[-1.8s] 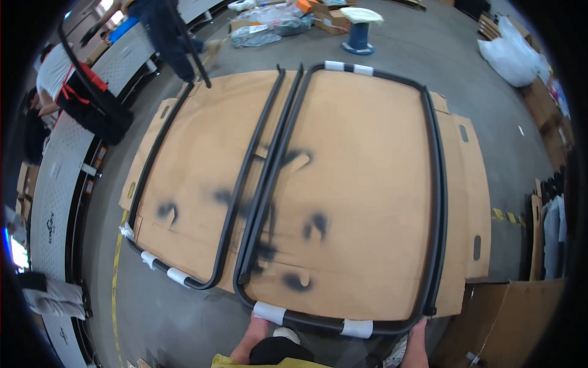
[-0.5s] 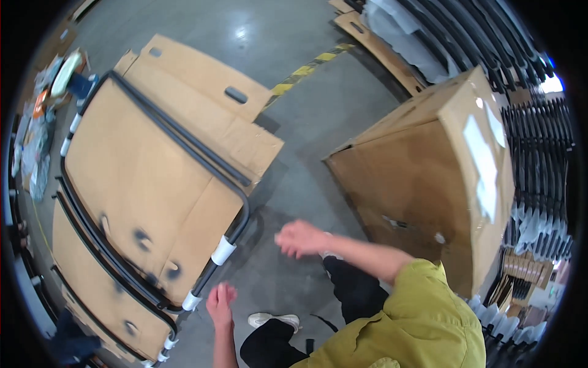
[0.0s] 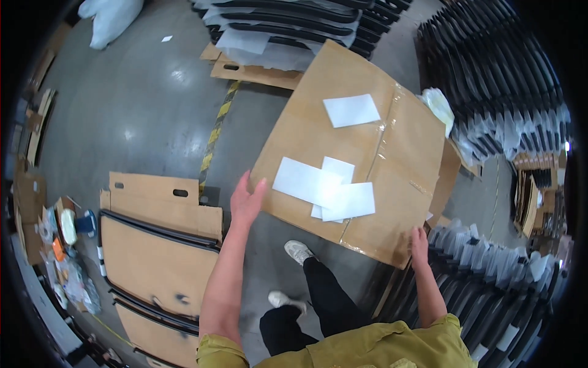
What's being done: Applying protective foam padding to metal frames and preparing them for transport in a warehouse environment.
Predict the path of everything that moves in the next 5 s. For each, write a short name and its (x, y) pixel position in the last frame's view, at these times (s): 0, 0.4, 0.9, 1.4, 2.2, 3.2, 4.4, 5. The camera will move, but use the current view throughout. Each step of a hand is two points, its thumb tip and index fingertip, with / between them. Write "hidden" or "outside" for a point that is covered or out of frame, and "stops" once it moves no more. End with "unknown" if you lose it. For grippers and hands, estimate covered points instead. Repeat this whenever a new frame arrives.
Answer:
large sealed cardboard box: (354, 156) (312, 164) (266, 161) (265, 156) stops
blue spool stool with white cushion: (437, 110) (437, 110) (437, 110) (437, 110) (420, 96) (485, 131) (326, 301) (326, 306)
left hand: (259, 184)/(243, 171) (208, 187)/(201, 186) (171, 174)/(158, 172) (413, 138)/(412, 124) (388, 127)/(388, 123) (398, 234)/(397, 228) (295, 344)/(292, 346) (277, 329)/(276, 334)
right hand: (415, 228)/(414, 228) (377, 242)/(384, 237) (351, 255)/(346, 238) (427, 174)/(423, 175) (431, 110)/(425, 115) (513, 167)/(506, 157) (340, 300)/(331, 294) (320, 288)/(314, 278)

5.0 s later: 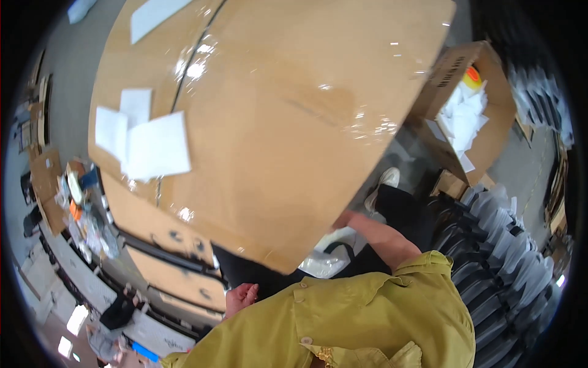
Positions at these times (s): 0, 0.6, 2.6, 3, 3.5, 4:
large sealed cardboard box: (257, 129) (261, 76) (249, 43) stops
blue spool stool with white cushion: (331, 253) (295, 201) stops
open cardboard box of foam sheets: (464, 112) (462, 107) (430, 100) (434, 154) (445, 128) (452, 184)
blue and orange tape dispenser: (471, 76) (471, 76) (471, 76) (471, 76) (471, 76) (371, 39)
left hand: (255, 289)/(255, 294) (247, 242)/(238, 233) (162, 308)/(159, 279) (162, 151)/(141, 128) (240, 161)/(233, 122) (257, 198)/(259, 167)
right hand: (325, 232)/(321, 218) (444, 139)/(446, 136) (431, 122)/(430, 118) (348, 73)/(340, 56) (495, 74)/(491, 73) (383, 47)/(385, 44)

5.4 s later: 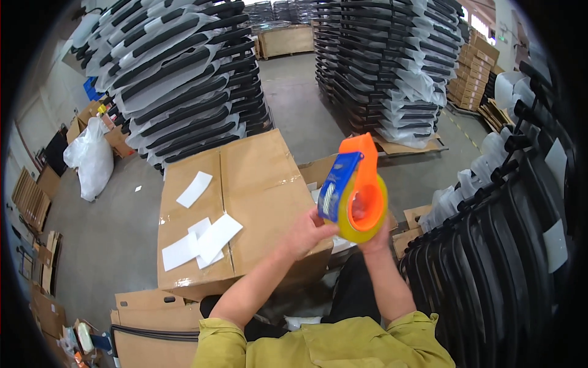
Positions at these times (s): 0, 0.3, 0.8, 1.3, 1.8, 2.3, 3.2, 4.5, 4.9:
blue and orange tape dispenser: (354, 191) (292, 211) (326, 226) (308, 207) (348, 277) (355, 298) (321, 309) (322, 303) (311, 306)
white foam sheet: (179, 252) (179, 252) (179, 252) (179, 252) (189, 248) (261, 232) (281, 233) stops
left hand: (342, 225)/(340, 204) (311, 249)/(301, 229) (308, 314)/(308, 306) (311, 355)/(314, 351) (190, 256)/(180, 243) (249, 224)/(246, 232) (297, 282)/(298, 293) (302, 277)/(302, 281) (292, 270)/(291, 272)
right hand: (378, 199)/(363, 189) (348, 202)/(333, 206) (338, 237)/(331, 220) (343, 224)/(336, 207) (362, 300)/(365, 260) (348, 327)/(346, 304) (321, 335)/(321, 315) (319, 324)/(318, 308) (306, 330)/(303, 317)

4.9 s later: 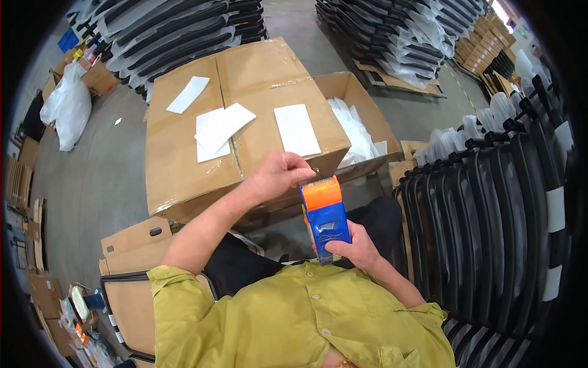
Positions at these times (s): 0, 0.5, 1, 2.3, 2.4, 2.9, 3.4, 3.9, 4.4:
blue and orange tape dispenser: (324, 219) (323, 210) (317, 196) (332, 219) (344, 227) (344, 218) (359, 213) (351, 204) (354, 219)
white foam sheet: (297, 131) (297, 131) (300, 131) (406, 316) (332, 177) (153, 146) (156, 78) (169, 84) (164, 86)
left hand: (312, 173)/(308, 176) (297, 118)/(294, 117) (289, 109)/(283, 101) (348, 239)/(356, 235) (285, 182)/(290, 163) (145, 165)/(140, 148) (155, 92)/(148, 82) (166, 94)/(164, 92) (191, 102)/(177, 93)
right hand: (327, 245)/(321, 230) (329, 232)/(320, 225) (321, 204)/(314, 207) (346, 218)/(336, 222) (357, 215)/(346, 215) (351, 222)/(346, 223) (368, 224)/(366, 226) (360, 217)/(359, 219) (361, 232)/(357, 230)

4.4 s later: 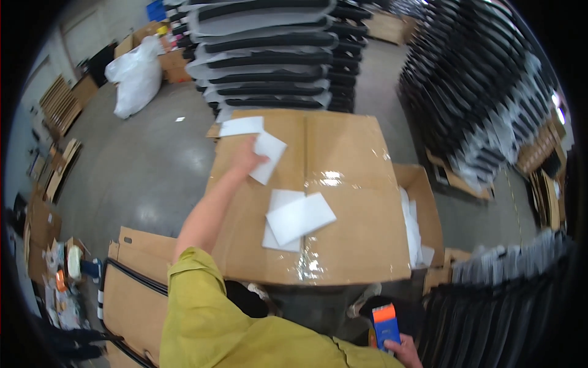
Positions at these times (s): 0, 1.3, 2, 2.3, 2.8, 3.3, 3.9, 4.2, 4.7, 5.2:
blue and orange tape dispenser: (384, 329) (404, 315) (398, 338) (389, 343) (382, 342) (385, 333) (381, 314) (373, 327) (379, 336) (385, 330)
white foam sheet: (267, 156) (367, 245) (367, 245) (367, 245) (367, 245) (367, 245) (367, 245) (350, 263) (375, 238) (295, 181)
left hand: (267, 158)/(254, 139) (314, 220)/(312, 208) (389, 283)/(383, 270) (396, 334)/(395, 326) (385, 318)/(382, 319) (380, 242)/(376, 238) (355, 234)/(350, 227) (356, 275)/(355, 286) (382, 263)/(379, 262) (257, 197)/(261, 173)
right hand: (386, 343)/(383, 338) (409, 337)/(406, 312) (395, 360)/(396, 342) (384, 366)/(391, 346) outside/(383, 348) (386, 354)/(382, 341) (385, 324)/(377, 319) (375, 339)/(369, 334) (380, 354)/(378, 343) (394, 330)/(386, 328)

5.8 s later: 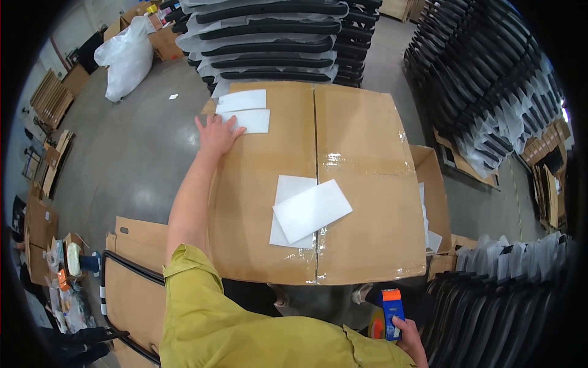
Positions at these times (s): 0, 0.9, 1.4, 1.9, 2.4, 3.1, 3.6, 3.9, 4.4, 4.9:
blue and orange tape dispenser: (390, 315) (395, 330) (405, 335) (394, 342) (397, 337) (398, 318) (394, 331) (392, 343) (382, 335) (388, 335)
white foam sheet: (312, 211) (377, 247) (417, 295) (417, 295) (417, 295) (417, 295) (414, 290) (419, 293) (422, 364) (370, 318)
left hand: (243, 130)/(233, 118) (363, 227)/(366, 210) (408, 287)/(404, 278) (404, 315)/(399, 320) (387, 251)/(381, 249) (366, 255)/(360, 252) (388, 278)/(387, 275) (389, 268)/(388, 266) (388, 338)/(400, 334) (361, 288)/(366, 287)
right hand: (394, 319)/(388, 319) (399, 339)/(391, 332) (401, 357)/(403, 339) (392, 366)/(395, 346) (398, 358)/(394, 344) (400, 329)/(392, 323) (392, 348)/(389, 337) (390, 362)/(387, 349) (405, 332)/(394, 316) (397, 351)/(389, 339)

